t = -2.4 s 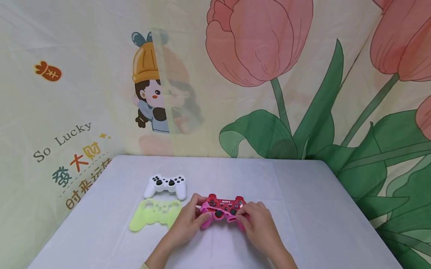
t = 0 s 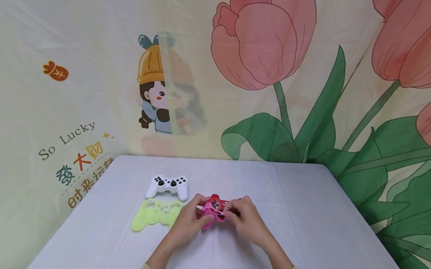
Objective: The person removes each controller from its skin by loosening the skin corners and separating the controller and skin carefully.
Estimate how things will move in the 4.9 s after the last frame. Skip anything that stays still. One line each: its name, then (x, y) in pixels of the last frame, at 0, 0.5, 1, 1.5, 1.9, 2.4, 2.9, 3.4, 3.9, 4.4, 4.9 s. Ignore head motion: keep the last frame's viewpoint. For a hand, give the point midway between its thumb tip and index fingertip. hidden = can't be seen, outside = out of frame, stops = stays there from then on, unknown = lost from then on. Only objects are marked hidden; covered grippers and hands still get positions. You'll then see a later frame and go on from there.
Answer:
pink silicone controller skin: (215, 214) (215, 216) (215, 216) (225, 217) (226, 217) (227, 209) (226, 207) (227, 209) stops
right hand: (222, 216) (221, 225) (221, 221) (232, 210) (241, 214) (244, 209) (240, 208) (244, 214) (243, 218) stops

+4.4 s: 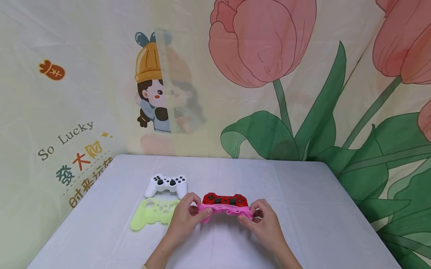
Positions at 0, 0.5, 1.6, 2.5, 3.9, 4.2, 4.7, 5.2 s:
pink silicone controller skin: (225, 210) (225, 209) (226, 215) (226, 210) (226, 215) (226, 213) (226, 219) (225, 217)
left hand: (205, 210) (207, 215) (209, 222) (208, 214) (207, 217) stops

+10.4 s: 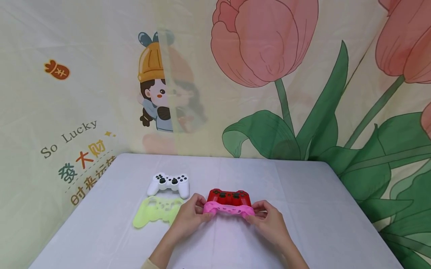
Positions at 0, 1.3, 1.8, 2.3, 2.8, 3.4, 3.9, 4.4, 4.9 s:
pink silicone controller skin: (228, 210) (228, 214) (228, 214) (229, 216) (228, 213) (229, 212) (227, 221) (228, 207) (228, 205)
left hand: (209, 211) (215, 214) (217, 215) (217, 213) (209, 207) (206, 209) (209, 215) (208, 201) (208, 200)

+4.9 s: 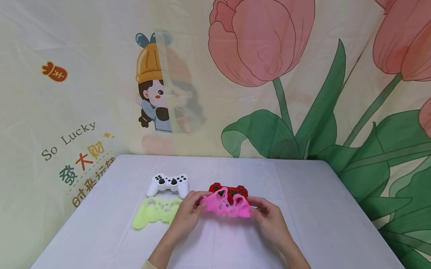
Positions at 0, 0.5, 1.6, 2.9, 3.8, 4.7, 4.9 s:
pink silicone controller skin: (227, 205) (227, 211) (229, 213) (241, 206) (292, 212) (300, 217) (300, 216)
left hand: (207, 201) (209, 205) (212, 209) (218, 205) (268, 207) (277, 212) (272, 209)
right hand: (247, 206) (245, 214) (242, 207) (260, 205) (311, 207) (320, 214) (320, 212)

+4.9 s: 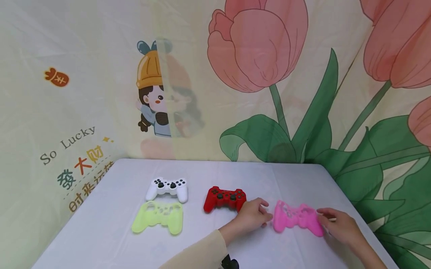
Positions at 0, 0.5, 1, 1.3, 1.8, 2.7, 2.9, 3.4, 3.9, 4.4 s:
red game controller: (226, 197) (226, 197) (226, 197) (226, 197) (226, 198) (231, 194) (239, 190) (265, 182) (285, 184) (289, 188)
left hand: (270, 212) (246, 195) (215, 182) (210, 187) (211, 194) (218, 196) (225, 192) (251, 183) (270, 185) (276, 189)
right hand: (317, 214) (302, 202) (276, 191) (257, 190) (240, 197) (241, 197) (249, 193) (275, 183) (295, 185) (300, 190)

